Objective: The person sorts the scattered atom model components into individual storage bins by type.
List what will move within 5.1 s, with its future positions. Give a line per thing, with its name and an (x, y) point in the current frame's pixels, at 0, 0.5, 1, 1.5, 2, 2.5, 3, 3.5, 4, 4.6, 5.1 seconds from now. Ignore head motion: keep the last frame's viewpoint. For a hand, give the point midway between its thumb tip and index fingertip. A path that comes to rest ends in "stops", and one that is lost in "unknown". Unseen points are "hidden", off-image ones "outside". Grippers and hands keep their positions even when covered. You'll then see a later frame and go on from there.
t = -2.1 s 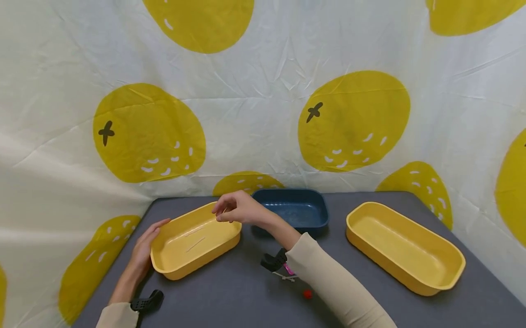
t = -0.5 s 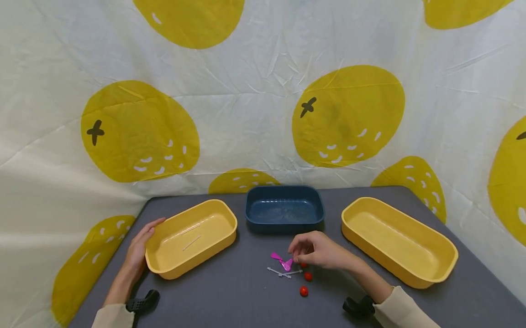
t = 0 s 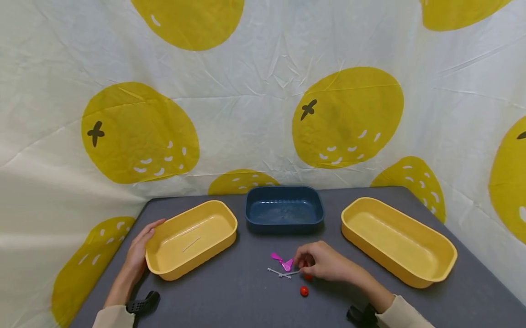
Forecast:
white plastic bond stick: (290, 273) (290, 275) (291, 274) (288, 271) (288, 263) (290, 262) (287, 262) (285, 260) (281, 254) (266, 243) (248, 233)
right hand: (302, 271) (301, 274) (301, 276) (299, 273) (299, 266) (299, 264) (297, 264) (295, 261) (291, 256) (277, 244) (260, 234)

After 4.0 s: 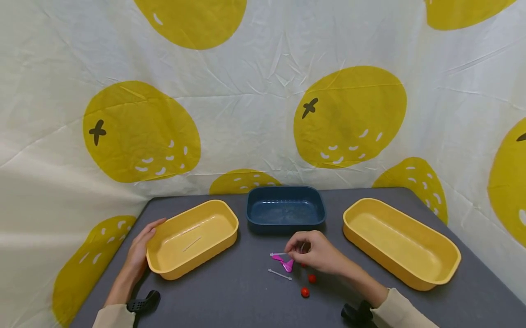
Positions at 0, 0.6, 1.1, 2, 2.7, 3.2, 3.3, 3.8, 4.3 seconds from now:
white plastic bond stick: (282, 253) (267, 242) (249, 232) (222, 219) (200, 224) (195, 225) (194, 225) (192, 229) (192, 233)
right hand: (292, 256) (278, 244) (261, 233) (233, 220) (212, 223) (208, 224) (207, 224) (203, 225) (203, 226)

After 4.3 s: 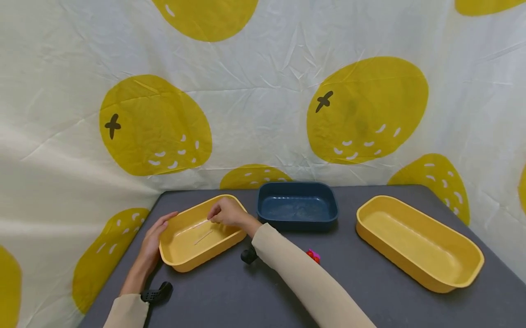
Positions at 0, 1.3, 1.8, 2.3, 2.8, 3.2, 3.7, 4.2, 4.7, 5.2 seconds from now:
right hand: (214, 221) (217, 228) (217, 228) (216, 228) (216, 227) (213, 221) (215, 217) (235, 212) (265, 227) (294, 245)

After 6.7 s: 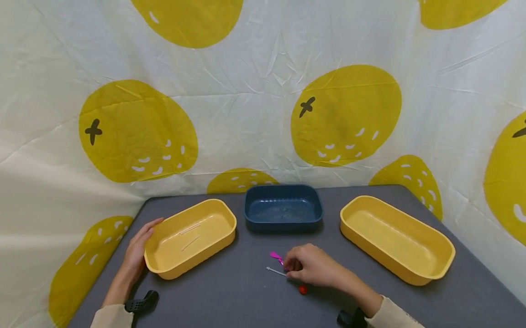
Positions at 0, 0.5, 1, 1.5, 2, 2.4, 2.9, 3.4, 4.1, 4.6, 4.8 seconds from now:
white plastic bond stick: (278, 272) (278, 271) (277, 273) (276, 274) (274, 272) (274, 268) (274, 266) (273, 259) (265, 245) (250, 233) (241, 231)
right hand: (291, 276) (289, 279) (289, 280) (290, 279) (289, 274) (288, 269) (286, 265) (287, 259) (280, 245) (264, 233) (255, 231)

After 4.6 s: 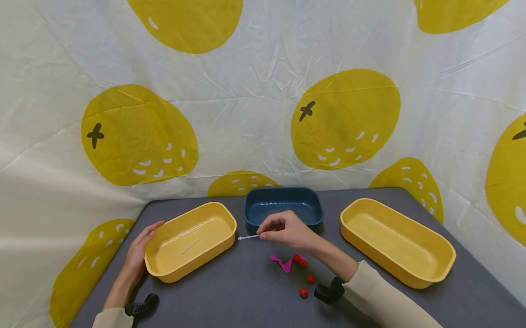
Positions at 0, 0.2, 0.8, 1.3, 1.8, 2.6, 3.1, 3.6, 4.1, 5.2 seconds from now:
white plastic bond stick: (250, 237) (241, 235) (214, 222) (197, 221) (191, 223) (190, 230) stops
right hand: (264, 237) (255, 235) (227, 223) (209, 220) (202, 221) (201, 229) (202, 232) (203, 231) (203, 230) (200, 226)

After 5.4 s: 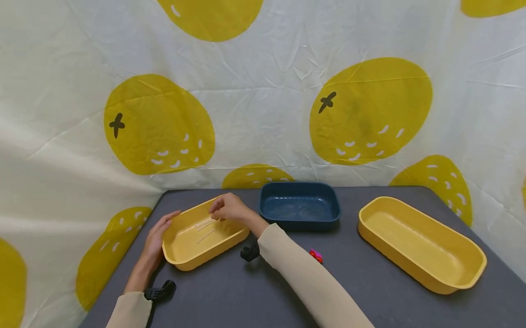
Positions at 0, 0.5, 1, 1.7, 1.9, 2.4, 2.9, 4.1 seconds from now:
left hand: (179, 215) (179, 216) (179, 217) (178, 216) (179, 216) (177, 213) (196, 204) (271, 220)
right hand: (215, 216) (227, 214) (246, 219) (298, 233) (308, 238) (321, 244) (322, 248) (319, 253)

